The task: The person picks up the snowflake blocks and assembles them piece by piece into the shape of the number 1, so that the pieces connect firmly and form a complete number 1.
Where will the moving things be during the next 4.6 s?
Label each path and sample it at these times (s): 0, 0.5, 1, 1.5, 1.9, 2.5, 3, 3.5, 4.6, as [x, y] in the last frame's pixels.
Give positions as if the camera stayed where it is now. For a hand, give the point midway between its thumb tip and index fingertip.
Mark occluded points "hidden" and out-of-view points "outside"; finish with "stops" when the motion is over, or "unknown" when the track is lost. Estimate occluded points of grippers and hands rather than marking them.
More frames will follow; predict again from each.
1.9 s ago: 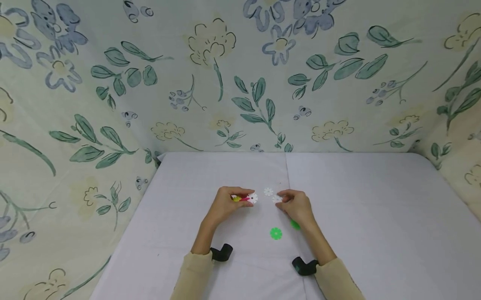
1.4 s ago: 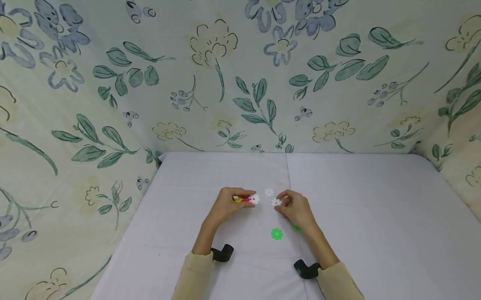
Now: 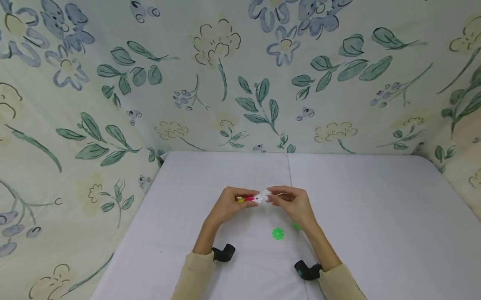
white snowflake block: [265, 196] [266, 195] [264, 196] [264, 197] [263, 199] [262, 196] [259, 196] [255, 195] [254, 194]

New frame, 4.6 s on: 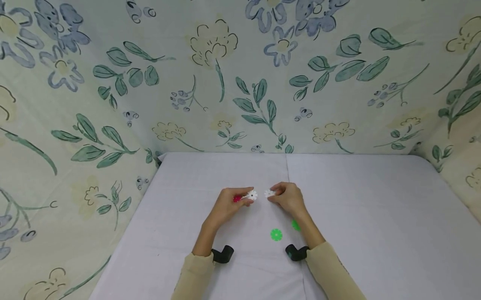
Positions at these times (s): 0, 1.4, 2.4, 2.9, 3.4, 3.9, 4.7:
left hand: [257, 196] [262, 199] [262, 202] stops
right hand: [275, 195] [275, 194] [271, 199] [272, 197] [274, 198] [296, 209] [299, 225]

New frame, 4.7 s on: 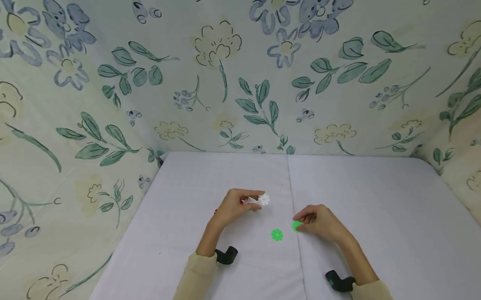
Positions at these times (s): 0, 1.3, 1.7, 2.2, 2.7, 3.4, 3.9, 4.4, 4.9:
green snowflake block: [298, 225] [284, 208] [275, 196] [275, 196] [273, 197] [271, 197] [271, 198] stops
right hand: [300, 225] [289, 208] [282, 197] [281, 197] [279, 198] stops

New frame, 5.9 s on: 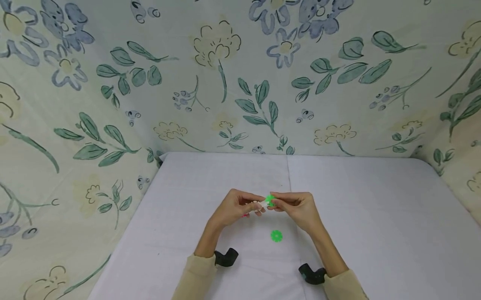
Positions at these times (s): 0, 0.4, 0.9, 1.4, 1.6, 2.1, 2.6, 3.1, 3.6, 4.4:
multicolored snowflake block chain: [250, 209] [249, 204] [245, 202] [242, 201] [241, 200] [240, 201] [241, 201] [242, 202] stops
white snowflake block: [263, 203] [264, 200] [259, 201] [254, 200] [252, 199] [251, 199] [252, 200] [253, 201] [255, 204] hidden
green snowflake block: [277, 236] [277, 236] [277, 236] [277, 236] [277, 236] [277, 236] [276, 234] [277, 230] [277, 210] [276, 204]
right hand: [277, 199] [279, 194] [275, 197] [278, 208] [279, 222] [280, 236] [278, 236] [280, 233] [282, 211] [280, 206]

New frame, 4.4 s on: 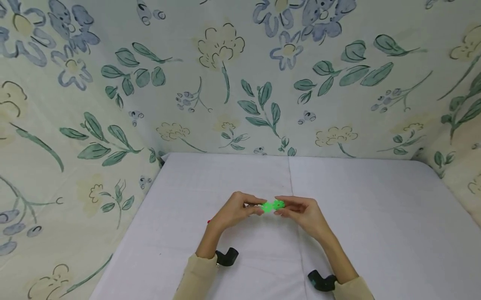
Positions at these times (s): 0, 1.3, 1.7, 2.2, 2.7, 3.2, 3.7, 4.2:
multicolored snowflake block chain: [246, 205] [251, 206] [250, 206] [252, 206] [254, 207] [253, 205] [252, 206] [260, 228]
green snowflake block: [267, 208] [270, 208] [270, 208] [272, 208] [273, 205] [273, 204] [273, 205] [281, 202]
green snowflake block: [278, 204] [279, 204] [278, 205] [280, 204] [281, 201] [279, 202] [278, 201] [286, 196]
right hand: [282, 207] [282, 207] [282, 207] [284, 206] [286, 202] [286, 202] [285, 202] [290, 193]

